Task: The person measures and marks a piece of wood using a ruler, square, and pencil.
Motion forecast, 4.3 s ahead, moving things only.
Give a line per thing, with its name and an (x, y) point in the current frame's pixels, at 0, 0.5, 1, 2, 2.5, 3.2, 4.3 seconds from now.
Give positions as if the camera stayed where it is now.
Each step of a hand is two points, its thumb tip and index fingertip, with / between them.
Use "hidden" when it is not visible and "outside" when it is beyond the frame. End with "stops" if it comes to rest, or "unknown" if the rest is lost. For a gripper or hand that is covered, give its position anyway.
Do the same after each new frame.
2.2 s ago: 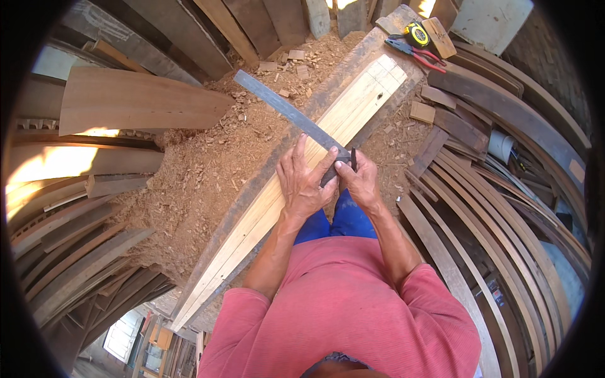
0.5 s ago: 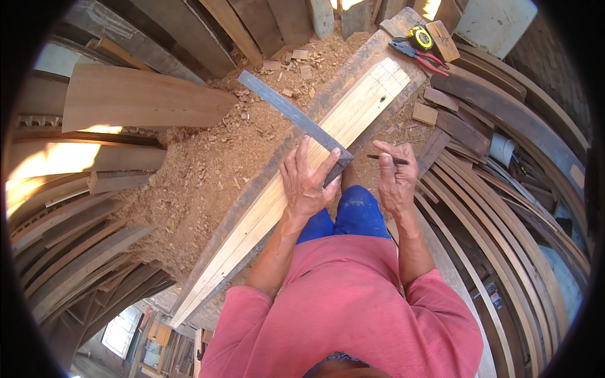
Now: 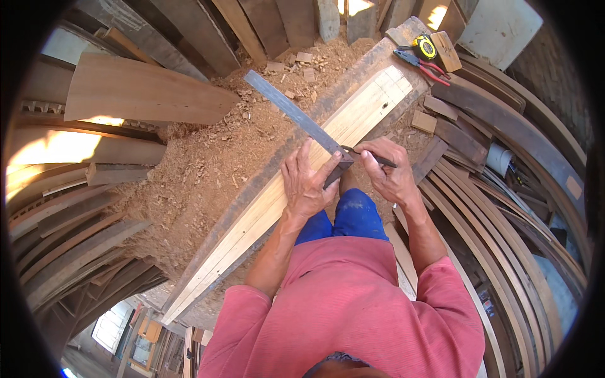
metal try square: (301, 117) (300, 117) (295, 125) (296, 122) (296, 121) (295, 119) (325, 106)
dark pencil: (371, 156) (371, 157) (352, 170) (354, 165) (367, 159) (359, 154) (374, 146)
left hand: (335, 179)/(342, 154) (335, 181)/(342, 156) (329, 190)/(336, 162) (331, 186)/(337, 158) (329, 186)/(337, 158) (333, 184)/(338, 158) (338, 181)/(327, 149)
right hand: (366, 152)/(360, 147) (364, 158)/(360, 152) (342, 168)/(336, 172) (344, 164)/(340, 167) (363, 156)/(357, 155) (356, 152)/(352, 148) (370, 143)/(367, 154)

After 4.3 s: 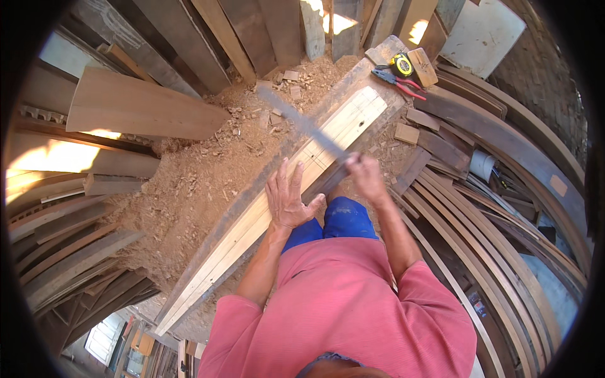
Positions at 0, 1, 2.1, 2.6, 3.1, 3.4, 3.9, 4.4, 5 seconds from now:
metal try square: (307, 126) (380, 68) (364, 88) stops
dark pencil: (354, 161) hidden hidden (228, 261) (228, 220) stops
yellow and black tape measure: (402, 65) (388, 65) (299, 218) (223, 289) (218, 262) (219, 260) stops
left hand: (321, 193)/(310, 165) (315, 185)/(311, 165) (299, 205)/(292, 190) (235, 270)/(232, 259) (194, 271)/(190, 268) stops
right hand: (349, 158)/(347, 168) (391, 69)/(403, 61) (321, 192)/(310, 179) (236, 272)/(230, 254) (232, 229)/(234, 216) stops

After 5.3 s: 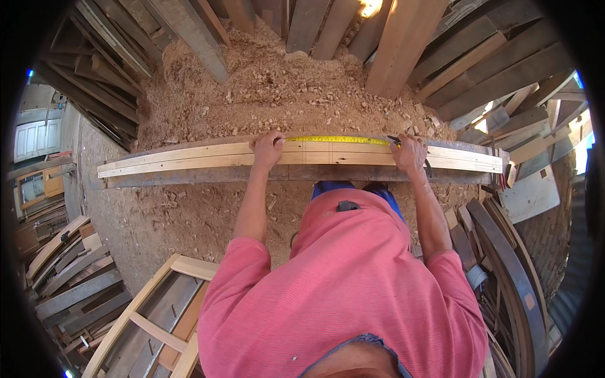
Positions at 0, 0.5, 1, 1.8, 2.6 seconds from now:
dark pencil: (394, 139) (393, 141) (393, 141) (382, 161) (496, 187)
yellow and black tape measure: (401, 146) (401, 146) (401, 145) (381, 172) (491, 195)
left hand: (283, 142)/(281, 138) (282, 143)/(282, 139) (282, 143)/(281, 140) (338, 158)/(336, 155) (383, 171)/(385, 139)
right hand: (392, 146)/(399, 140) (391, 146)/(399, 141) (391, 146)/(399, 140) (376, 170)/(386, 166) (495, 182)/(492, 191)

